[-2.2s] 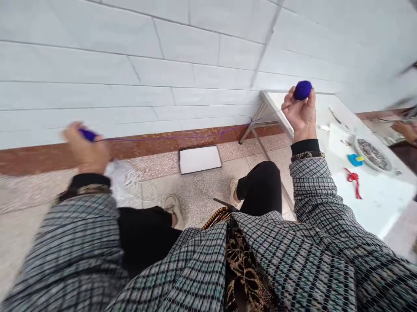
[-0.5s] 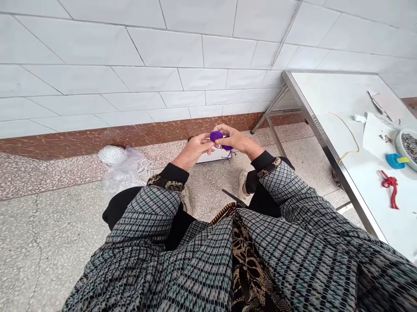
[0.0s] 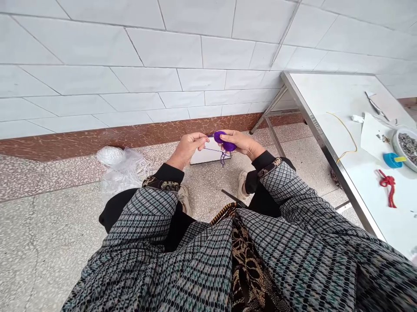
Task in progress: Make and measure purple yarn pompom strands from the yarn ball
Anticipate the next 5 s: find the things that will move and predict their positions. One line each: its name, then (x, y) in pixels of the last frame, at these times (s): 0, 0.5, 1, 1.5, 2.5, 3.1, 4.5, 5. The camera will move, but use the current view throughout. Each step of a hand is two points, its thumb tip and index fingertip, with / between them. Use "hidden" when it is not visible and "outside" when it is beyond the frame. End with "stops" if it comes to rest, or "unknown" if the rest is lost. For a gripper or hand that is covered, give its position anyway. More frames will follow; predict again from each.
larger purple yarn ball: (229, 145) (241, 134) (242, 132) (224, 148) (223, 148) (221, 150) (220, 149) (222, 163)
smaller purple yarn ball: (220, 137) (235, 123) (237, 119) (217, 137) (214, 138) (213, 141) (214, 147) (211, 157)
left hand: (209, 139)/(208, 142) (194, 137)/(191, 139) (194, 151)/(192, 151) (210, 151)/(215, 136) (206, 149)/(210, 146) (197, 128)/(199, 144) (220, 158)/(217, 168) (209, 143)/(205, 152)
right hand: (212, 136)/(216, 137) (231, 119)/(230, 123) (233, 115)/(234, 120) (212, 138)/(214, 135) (211, 134)/(214, 138) (212, 139)/(211, 143) (213, 153)/(211, 149) (209, 162)/(211, 162)

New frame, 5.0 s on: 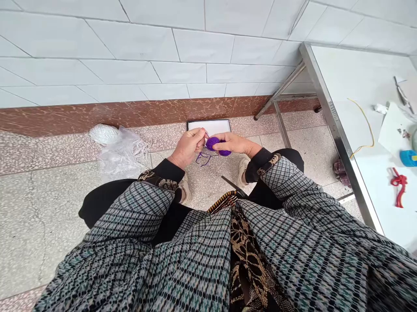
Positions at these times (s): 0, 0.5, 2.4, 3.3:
larger purple yarn ball: (223, 150) (223, 146) (231, 141) (233, 153)
smaller purple yarn ball: (212, 143) (214, 137) (228, 136) (224, 144)
left hand: (210, 127)/(206, 138) (214, 133)/(209, 140) (214, 167)/(216, 174) (193, 160)/(198, 159)
right hand: (209, 148)/(211, 148) (209, 138)/(212, 135) (229, 131)/(229, 131) (218, 138)/(218, 138)

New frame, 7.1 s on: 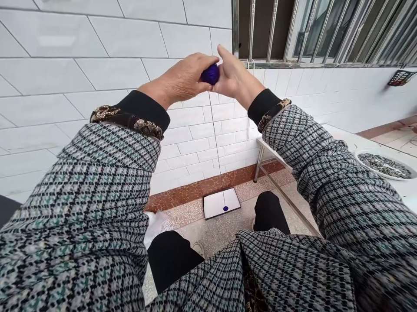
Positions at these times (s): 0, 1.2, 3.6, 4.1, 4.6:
larger purple yarn ball: (210, 75) outside hidden hidden hidden
smaller purple yarn ball: (225, 209) hidden hidden hidden (219, 234)
left hand: (206, 90)/(217, 70) outside unknown

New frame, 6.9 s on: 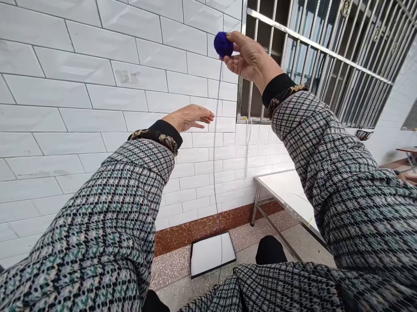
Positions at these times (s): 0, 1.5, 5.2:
larger purple yarn ball: (223, 44) (221, 85) hidden
left hand: (212, 117)/(213, 119) (220, 89)/(218, 90) (213, 168)/(217, 169)
right hand: (226, 34)/(227, 39) (220, 86)/(220, 81) unknown

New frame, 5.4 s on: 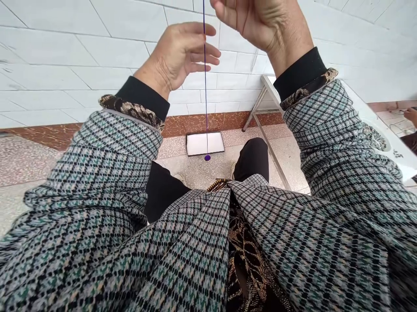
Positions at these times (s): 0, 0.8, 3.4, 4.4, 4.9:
larger purple yarn ball: hidden (206, 10) hidden (197, 49) (200, 48)
smaller purple yarn ball: (207, 158) (208, 158) hidden (197, 137) (201, 143)
left hand: (206, 41)/(214, 34) (200, 36)/(197, 38) (204, 78)/(205, 80) (205, 84)/(204, 78) (207, 86)/(207, 81)
right hand: outside outside/(210, 2) unknown

